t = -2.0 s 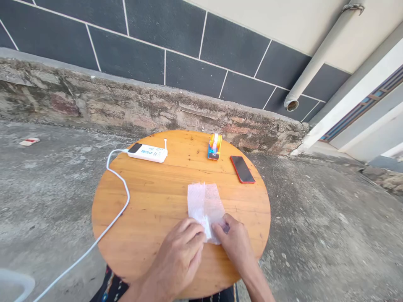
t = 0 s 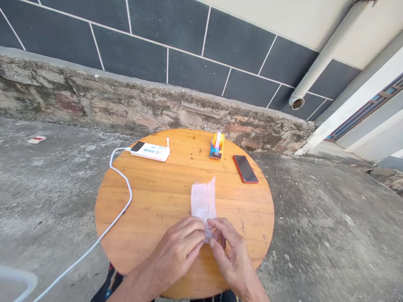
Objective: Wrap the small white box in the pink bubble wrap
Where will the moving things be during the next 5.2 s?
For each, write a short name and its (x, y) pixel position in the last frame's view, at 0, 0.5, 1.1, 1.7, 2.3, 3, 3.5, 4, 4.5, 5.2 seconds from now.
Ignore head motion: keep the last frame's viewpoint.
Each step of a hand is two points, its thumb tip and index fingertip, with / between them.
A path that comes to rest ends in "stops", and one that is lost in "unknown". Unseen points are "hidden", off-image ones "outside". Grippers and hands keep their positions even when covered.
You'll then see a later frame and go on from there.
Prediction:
left hand: (202, 238)/(210, 245) (202, 239)/(210, 248) (199, 237)/(207, 244) (195, 237)/(207, 217) (194, 239)/(208, 221) (195, 239)/(214, 214) (197, 238)/(209, 213) (196, 239)/(210, 213) (195, 240)/(209, 219) (197, 237)/(210, 233)
right hand: (212, 239)/(207, 224) (213, 242)/(202, 228) (215, 237)/(209, 217) (212, 235)/(207, 219) (212, 235)/(204, 224) (212, 233)/(200, 235) (214, 231)/(206, 222) (212, 232)/(202, 231) (211, 229)/(204, 227) (222, 236)/(215, 232)

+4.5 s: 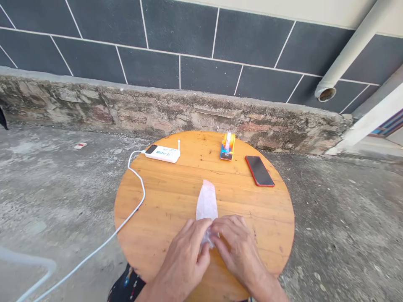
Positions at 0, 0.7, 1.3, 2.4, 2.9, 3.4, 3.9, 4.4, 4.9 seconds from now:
left hand: (199, 244)/(214, 224) (202, 241)/(215, 239) (201, 239)/(213, 242) (202, 240)/(213, 242) (201, 241)/(213, 243) (201, 241)/(211, 243) (200, 241)/(209, 244) (201, 241)/(210, 245) (201, 240)/(212, 243)
right hand: (217, 234)/(209, 231) (229, 243)/(221, 237) (217, 222)/(207, 217) (217, 221)/(209, 218) (218, 208)/(208, 206) (219, 201)/(208, 196) (215, 198)/(207, 196) (219, 202)/(211, 193) (225, 212)/(215, 210)

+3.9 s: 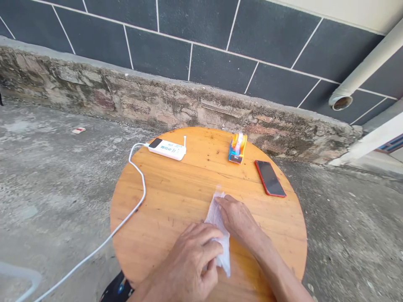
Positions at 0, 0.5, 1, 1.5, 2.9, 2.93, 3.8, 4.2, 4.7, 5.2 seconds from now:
pink bubble wrap sheet: (218, 228) (219, 227) (221, 229) (222, 228) (218, 223) (218, 223) (216, 227) (215, 227) (214, 224) (215, 220)
left hand: (209, 258)/(220, 264) (209, 258)/(220, 265) (210, 257)/(223, 264) (209, 257)/(224, 262) (206, 257)/(221, 251) (206, 257)/(222, 248) (209, 220)/(207, 224) (206, 222)/(215, 232) (200, 221)/(201, 236) (196, 222)/(207, 220)
right hand: (224, 205)/(214, 201) (227, 210)/(220, 199) (236, 225)/(225, 222) (227, 278)/(223, 241) (221, 261)/(214, 245) (220, 261)/(214, 245) (219, 258)/(214, 248) (219, 258)/(214, 249) (220, 247)/(219, 240) (216, 234)/(221, 231)

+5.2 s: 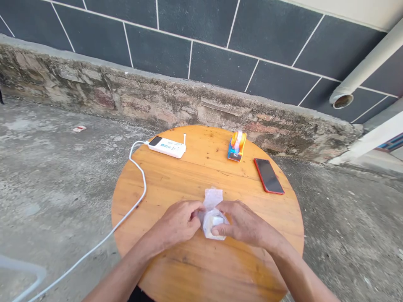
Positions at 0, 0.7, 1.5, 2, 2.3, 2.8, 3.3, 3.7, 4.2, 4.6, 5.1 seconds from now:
pink bubble wrap sheet: (213, 216) (214, 216) (213, 217) (213, 213) (213, 210) (213, 205) (215, 210) (211, 226) stops
small white box with red logo: (216, 223) (217, 224) (215, 225) (217, 215) (218, 212) (216, 204) (216, 210) (211, 226) stops
left hand: (195, 218)/(206, 216) (207, 197)/(209, 202) (207, 197)/(209, 204) (208, 199)/(209, 202) (205, 198)/(207, 203) (201, 195)/(208, 198) (213, 205)/(205, 208) (207, 222)/(202, 225) (206, 222)/(204, 221) stops
right hand: (215, 229)/(219, 226) (214, 231)/(219, 228) (213, 242)/(213, 222) (215, 220)/(215, 215) (214, 211)/(214, 208) (212, 199)/(216, 192) (218, 197)/(220, 207) (228, 225)/(224, 211) (213, 240)/(215, 214) (219, 196)/(215, 200) (215, 195)/(215, 203)

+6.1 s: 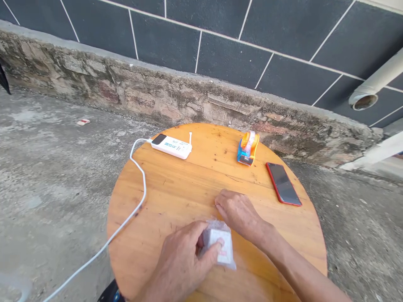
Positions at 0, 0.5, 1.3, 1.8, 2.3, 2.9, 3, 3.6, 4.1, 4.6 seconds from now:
right hand: (222, 204)/(221, 212) (223, 202)/(219, 209) (223, 203)/(221, 208) (219, 205)/(219, 211) (220, 206)/(217, 209) (209, 208)/(222, 221) (210, 206)/(219, 218) (217, 207)/(215, 203) (220, 209)/(217, 203) (223, 220)/(217, 213)

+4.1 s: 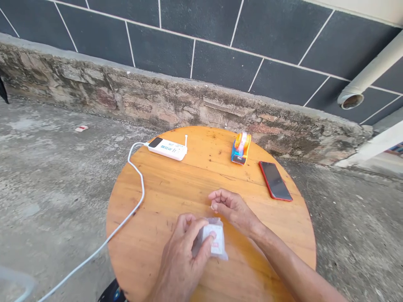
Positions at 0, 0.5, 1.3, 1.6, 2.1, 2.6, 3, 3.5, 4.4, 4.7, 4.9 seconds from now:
small white box with red logo: (213, 239) (213, 240) (213, 241) (211, 238) (214, 239) (213, 239) (213, 240) (219, 231) stops
left hand: (207, 235)/(210, 229) (206, 235)/(208, 229) (208, 235)/(209, 227) (206, 236)/(207, 227) (206, 235)/(204, 220) (203, 255)/(210, 213) (204, 253)/(211, 212) (204, 254)/(208, 210) (204, 248)/(206, 210) (201, 246)/(206, 210) (200, 243)/(206, 211)
right hand: (212, 205)/(210, 200) (215, 214)/(210, 208) (222, 227)/(210, 217) (233, 248)/(212, 234) (218, 272)/(228, 220) (215, 257)/(222, 218) (216, 256)/(222, 218) (219, 247)/(226, 212) (220, 249)/(228, 210) (222, 246)/(232, 209) (221, 245)/(229, 210)

